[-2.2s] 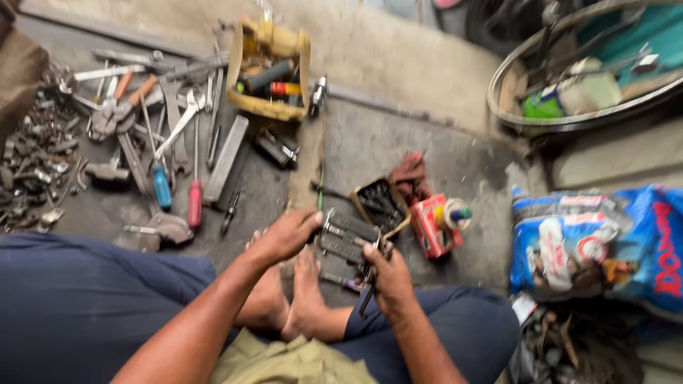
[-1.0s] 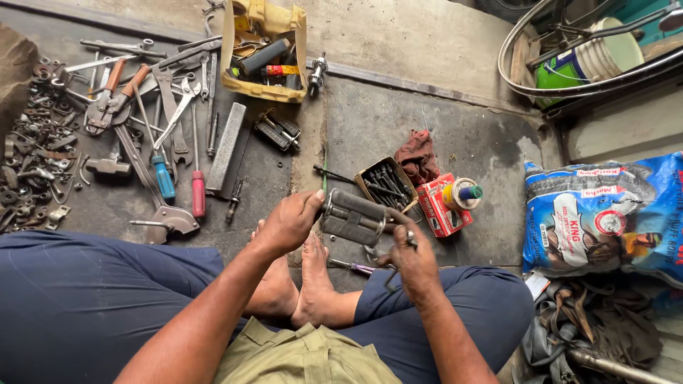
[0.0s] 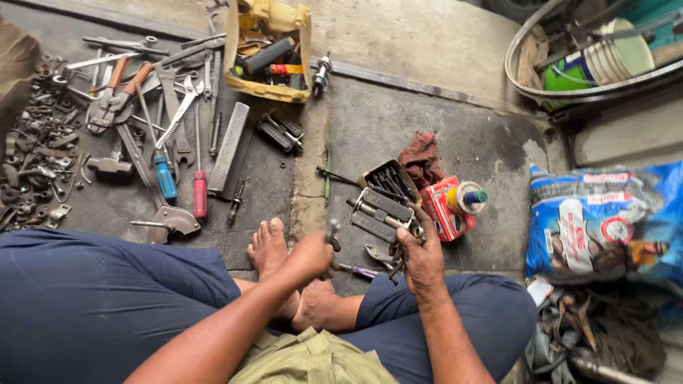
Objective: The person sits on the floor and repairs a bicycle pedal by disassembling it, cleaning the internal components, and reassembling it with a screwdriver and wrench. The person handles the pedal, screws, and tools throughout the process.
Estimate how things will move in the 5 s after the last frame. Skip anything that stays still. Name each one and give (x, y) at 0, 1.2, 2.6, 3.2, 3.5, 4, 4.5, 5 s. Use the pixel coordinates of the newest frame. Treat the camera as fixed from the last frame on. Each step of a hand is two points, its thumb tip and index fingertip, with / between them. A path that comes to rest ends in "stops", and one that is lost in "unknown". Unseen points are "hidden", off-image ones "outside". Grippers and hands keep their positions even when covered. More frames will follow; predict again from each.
black and metal bicycle pedal: (381, 215) (347, 229) (338, 223) (335, 219) (338, 219) (339, 252) (334, 222) (364, 214)
small silver open-ended spanner: (332, 239) (387, 243) (390, 250) (370, 225) (365, 233) (370, 254) hidden hidden
left hand: (332, 243)/(337, 240) (326, 200)/(334, 215) (314, 195)/(324, 212) (312, 193)/(317, 207) (313, 190)/(317, 205) (329, 218)/(321, 234) (312, 194)/(310, 206) (313, 193)/(293, 172)
right hand: (400, 234)/(409, 207) (367, 239)/(382, 215) (360, 239)/(365, 236) (369, 224)/(372, 232) (370, 222)/(366, 237) (383, 261)/(377, 251) (366, 225)/(362, 226) (383, 210)/(377, 213)

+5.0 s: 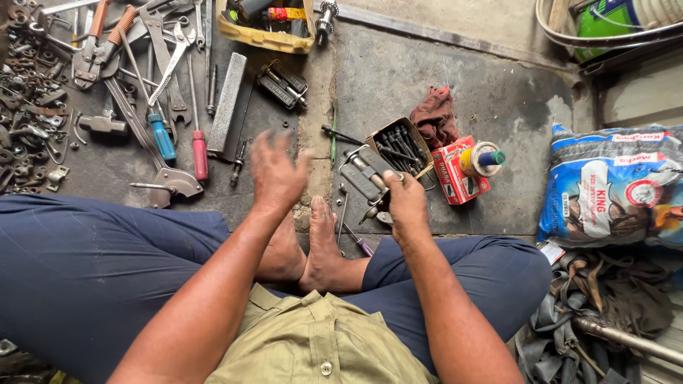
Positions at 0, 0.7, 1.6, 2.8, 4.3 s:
black and metal bicycle pedal: (367, 174) (334, 172) (337, 178) (339, 193) (339, 195)
left hand: (312, 152)/(290, 129) (346, 184)/(337, 159) (353, 193)/(334, 165) (352, 211)/(326, 175) (351, 211)/(324, 177)
right hand: (387, 170)/(381, 174) (342, 164)/(359, 161) (353, 168)/(363, 164) (364, 200)/(364, 189) (360, 195)/(365, 192)

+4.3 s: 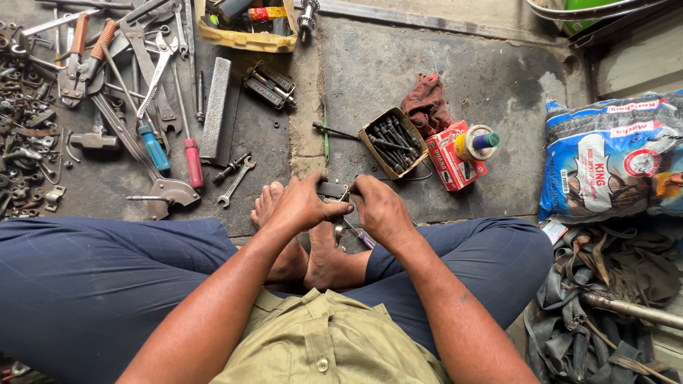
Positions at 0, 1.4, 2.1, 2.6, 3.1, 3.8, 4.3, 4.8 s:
left hand: (347, 212)/(319, 181) (339, 189)/(347, 182) (356, 222)/(353, 186) (354, 223)/(356, 184) (358, 215)/(343, 177) (351, 210)/(329, 172) stops
right hand: (353, 195)/(358, 191) (356, 200)/(354, 200) (354, 199)/(346, 187) (358, 195)/(347, 195) (371, 188)/(362, 178) (376, 195)/(368, 179) (367, 186)/(361, 182) (354, 198)/(351, 189)

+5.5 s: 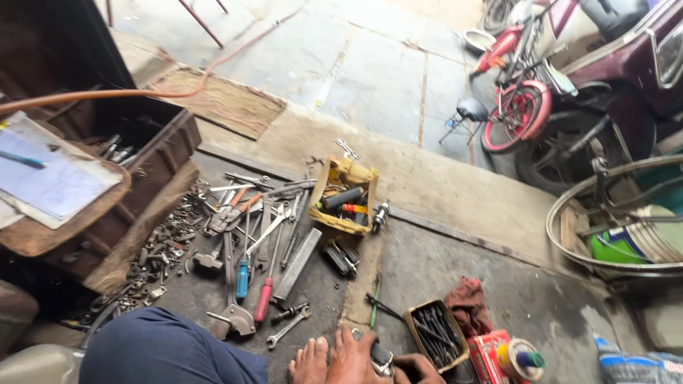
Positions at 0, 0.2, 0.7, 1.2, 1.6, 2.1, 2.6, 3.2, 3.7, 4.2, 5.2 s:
black and metal bicycle pedal: (378, 357) (376, 353) (367, 356) (365, 359) (365, 362) (365, 361) (365, 359) (365, 358) (364, 360) (370, 369) (370, 361)
left hand: (385, 376)/(374, 334) (369, 353)/(373, 336) (380, 376)/(367, 339) (378, 381)/(358, 334) outside/(357, 340) outside/(358, 337) (382, 382)/(354, 337) (380, 382)/(357, 340) (373, 382)/(354, 336) outside/(363, 344) outside/(370, 342)
right hand: (393, 364)/(396, 358) (391, 365)/(393, 358) (386, 370)/(384, 357) (379, 364)/(387, 363) (379, 363)/(388, 372) (382, 368)/(386, 366) (380, 370)/(383, 363) (382, 362)/(388, 371) (382, 368)/(385, 363) (388, 368)/(398, 372) (390, 372)/(396, 376)

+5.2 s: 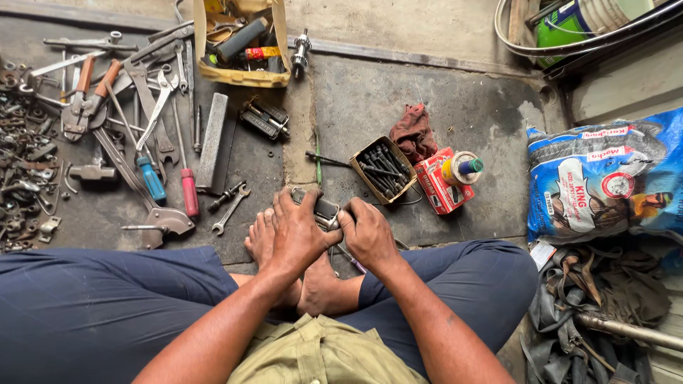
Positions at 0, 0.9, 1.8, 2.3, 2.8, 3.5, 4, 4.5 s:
black and metal bicycle pedal: (320, 209) (319, 208) (320, 209) (320, 209) (321, 211) (318, 210) (280, 181) (272, 170)
left hand: (339, 230)/(316, 191) (342, 232)/(316, 190) (342, 232)/(317, 189) (342, 234)/(319, 189) (343, 234)/(319, 189) (340, 237)/(311, 187) (293, 178)/(297, 183) (287, 166)/(287, 172)
right hand: (341, 213)/(348, 213) (347, 218)/(347, 212) (345, 215)/(346, 217) (357, 224)/(352, 211) (349, 229)/(348, 221) (339, 214)/(337, 211) (333, 181)/(327, 187) (333, 204)/(342, 197)

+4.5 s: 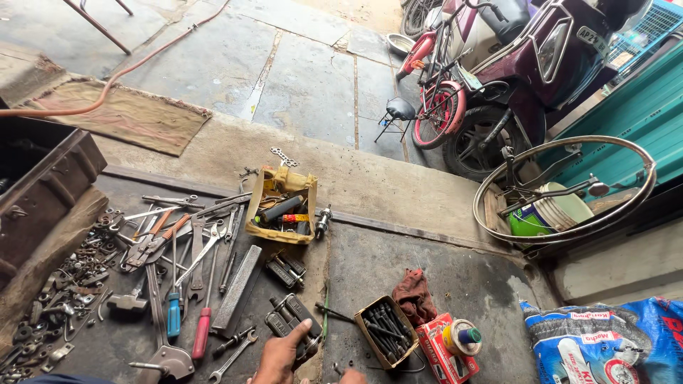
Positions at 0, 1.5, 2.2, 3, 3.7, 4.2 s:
black and metal bicycle pedal: (293, 323) (311, 328) (306, 332) (307, 329) (315, 343) (319, 336)
flat dark pedal wrench: hidden outside (376, 318) (378, 324) (380, 311) hidden
left hand: (307, 321)/(306, 327) (320, 330)/(328, 347) (320, 325)/(323, 332) (318, 321)/(318, 330) (326, 330)/(328, 337) (322, 325)/(328, 337)
right hand: (335, 369)/(345, 362) (333, 360)/(325, 365) (356, 353)/(349, 338) (347, 342)/(345, 328) (357, 355)/(349, 337) (344, 351)/(331, 359)

